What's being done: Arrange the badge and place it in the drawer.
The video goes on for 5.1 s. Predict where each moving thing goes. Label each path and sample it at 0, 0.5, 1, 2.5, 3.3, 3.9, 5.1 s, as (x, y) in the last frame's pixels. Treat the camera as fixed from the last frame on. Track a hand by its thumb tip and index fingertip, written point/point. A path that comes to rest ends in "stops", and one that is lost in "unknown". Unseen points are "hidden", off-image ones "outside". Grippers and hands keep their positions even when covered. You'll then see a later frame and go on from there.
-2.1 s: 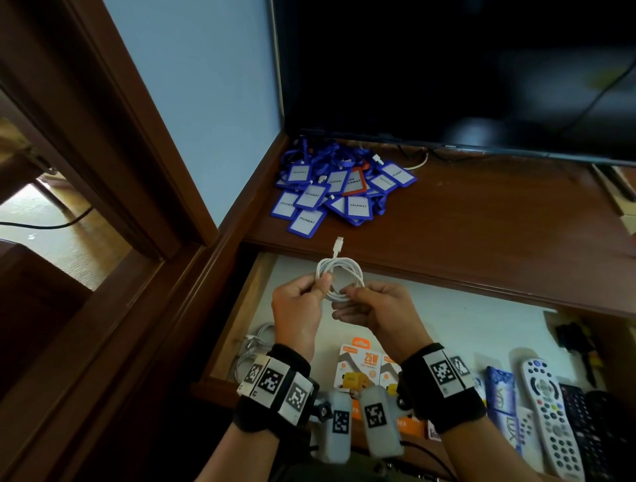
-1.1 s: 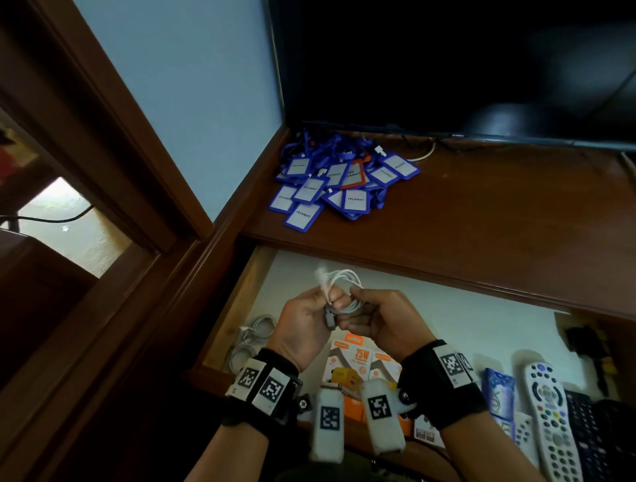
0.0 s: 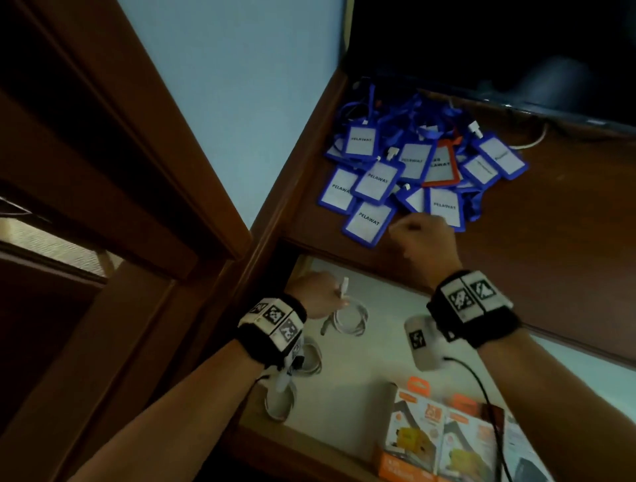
white coiled data cable: (349, 317) (324, 322) hidden hidden hidden hidden (392, 464)
blue badge with lanyard: (378, 181) (378, 181) (375, 178) (501, 319) (449, 339) (482, 348) (448, 275)
left hand: (350, 300)/(331, 307) (325, 314)/(322, 302) (321, 346)/(346, 324) (509, 303)/(497, 298) (481, 341)/(497, 260) (490, 327)/(500, 252) (411, 289)/(410, 277)
right hand: (392, 228)/(392, 233) (358, 203)/(376, 164) (378, 190)/(383, 191) (534, 374)/(520, 330) (542, 295)/(530, 318) (500, 336)/(490, 323) (477, 354)/(479, 382)

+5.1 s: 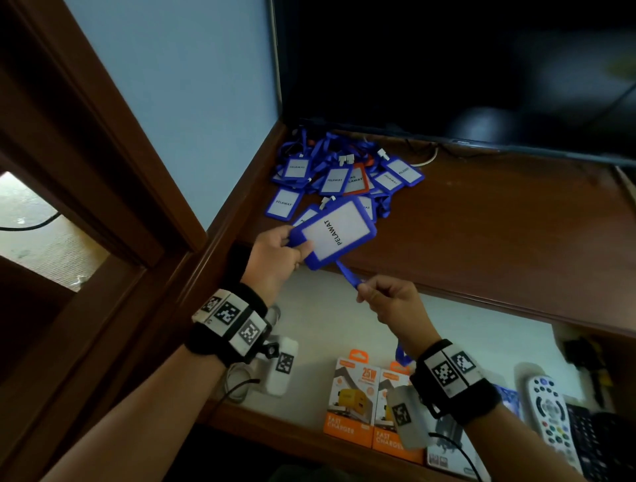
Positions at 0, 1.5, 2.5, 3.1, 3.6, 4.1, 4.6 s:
blue badge with lanyard: (334, 232) (341, 260) (350, 356) (360, 301) (322, 310) (303, 388) (307, 395)
left hand: (309, 243)/(310, 237) (316, 269)/(317, 267) (327, 332)/(330, 330) (328, 292)/(340, 279) (300, 307)/(302, 304) (312, 364)/(305, 366) (320, 369)/(324, 358)
right hand: (361, 285)/(362, 302) (336, 303)/(342, 329) (344, 316)/(354, 333) (352, 291)/(354, 300) (363, 279)/(353, 282) (356, 209)/(383, 216) (370, 214)/(373, 218)

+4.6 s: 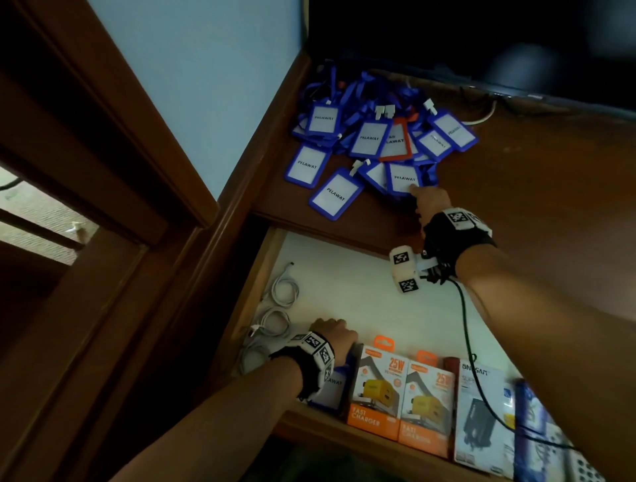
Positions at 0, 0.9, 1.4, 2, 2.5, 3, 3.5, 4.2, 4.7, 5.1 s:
blue badge with lanyard: (403, 178) (451, 231) (481, 212) (386, 111) (408, 228) (419, 307) (409, 284) (435, 334) (431, 341) (425, 299)
left hand: (343, 355)/(346, 342) (452, 210)/(449, 202) (504, 191)/(550, 152) (423, 76)/(427, 3) (412, 210)/(437, 164) (424, 289)/(439, 254) (404, 265)/(399, 220) (419, 294)/(421, 294) (407, 320)/(401, 315) (390, 287)/(394, 290)
right hand: (413, 187)/(414, 190) (459, 259)/(459, 256) (494, 209)/(505, 148) (499, 206)/(491, 206) (471, 271)/(473, 257) (465, 254)/(435, 264) (420, 283)/(409, 278) (445, 325)/(426, 322) (428, 327)/(431, 327) (460, 282)/(444, 301)

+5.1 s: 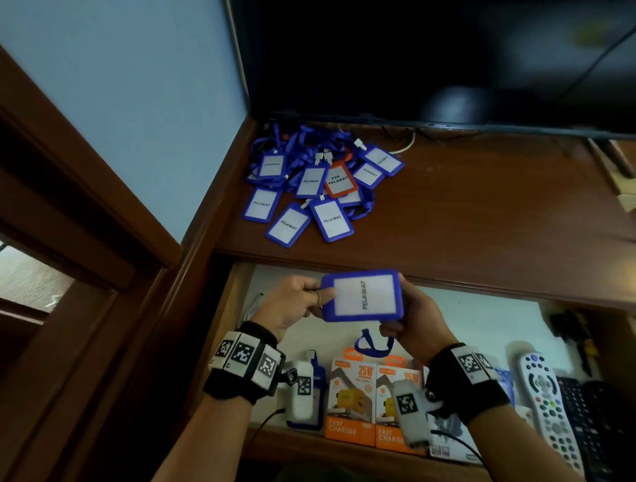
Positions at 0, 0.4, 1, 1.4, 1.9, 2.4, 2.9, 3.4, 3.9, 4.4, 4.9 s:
blue badge with lanyard: (363, 296) (335, 264) (361, 349) (371, 317) (327, 288) (342, 356) (338, 301) (290, 307) (263, 388) (272, 404) (271, 406)
blue badge with lanyard: (332, 219) (332, 219) (332, 219) (332, 219) (332, 219) (332, 219) (332, 219) (332, 219) (328, 216) (329, 221) (358, 234)
left hand: (333, 292)/(336, 293) (314, 269)/(315, 273) (341, 326)/(334, 330) (338, 303)/(343, 308) (307, 288)/(306, 302) (324, 333)/(315, 339) (312, 295)/(327, 286) (273, 307)/(281, 301) (274, 352)/(270, 355) (283, 363)/(281, 361) (281, 356)/(279, 359)
right hand: (391, 278)/(380, 295) (347, 307)/(343, 325) (357, 308)/(364, 312) (361, 315)/(373, 322) (329, 329)/(334, 344) (339, 298)/(354, 318) (333, 301)/(335, 304) (328, 278)/(320, 282) (321, 227)/(354, 221) (327, 238)/(357, 225) (368, 245)/(366, 239)

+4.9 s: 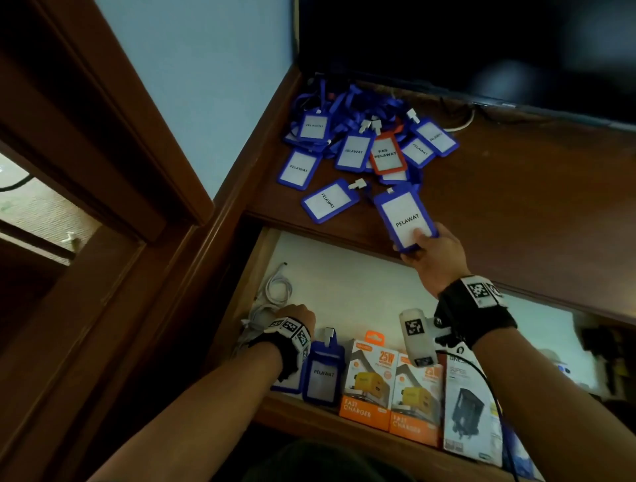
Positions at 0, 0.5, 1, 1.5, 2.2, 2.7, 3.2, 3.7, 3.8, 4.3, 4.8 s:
blue badge with lanyard: (405, 218) (445, 226) (421, 258) (403, 286) (354, 214) (403, 298) (387, 262) (393, 298) (393, 297) (365, 229) (387, 303)
left hand: (301, 330)/(298, 332) (305, 340)/(307, 319) (404, 216)/(413, 222) (418, 245)/(436, 229) (355, 172)/(362, 145) (410, 250)/(426, 236) (365, 223)/(358, 207) (373, 290)/(380, 272) (370, 292)/(373, 281) (337, 234)/(338, 229) (368, 290)/(368, 285)
right hand: (414, 231)/(413, 224) (456, 244)/(444, 230) (426, 274)/(428, 266) (430, 235)/(420, 198) (444, 265)/(442, 260) (452, 225)/(405, 229) (393, 265)/(384, 262) (399, 286)/(399, 296) (400, 284)/(399, 294) (392, 284)/(396, 306) (388, 282)/(387, 304)

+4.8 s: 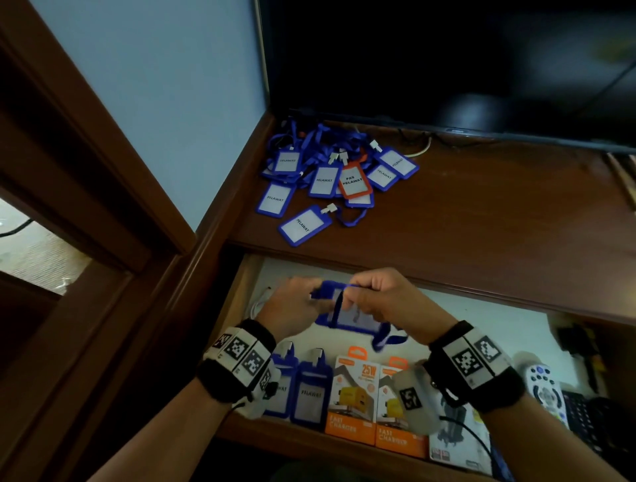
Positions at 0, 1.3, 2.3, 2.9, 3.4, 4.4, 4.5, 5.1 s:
blue badge with lanyard: (350, 309) (330, 314) (321, 284) (284, 357) (280, 384) (277, 392) (277, 391) hidden
blue badge with lanyard: (304, 226) (304, 226) (304, 226) (304, 226) (304, 225) (357, 287) (358, 302) (346, 322)
left hand: (336, 301)/(337, 297) (320, 303)/(318, 303) (291, 288)/(302, 275) (279, 335)/(270, 336) (286, 353)/(281, 351) (288, 361)/(292, 349) (301, 347)/(303, 334) (352, 293)/(360, 282)
right hand: (347, 288)/(347, 308) (331, 303)/(341, 326) (311, 301)/(307, 309) (315, 236)/(327, 224) (300, 228)/(336, 210) (370, 280)/(369, 275) (372, 293)/(369, 288) (359, 290)/(376, 270)

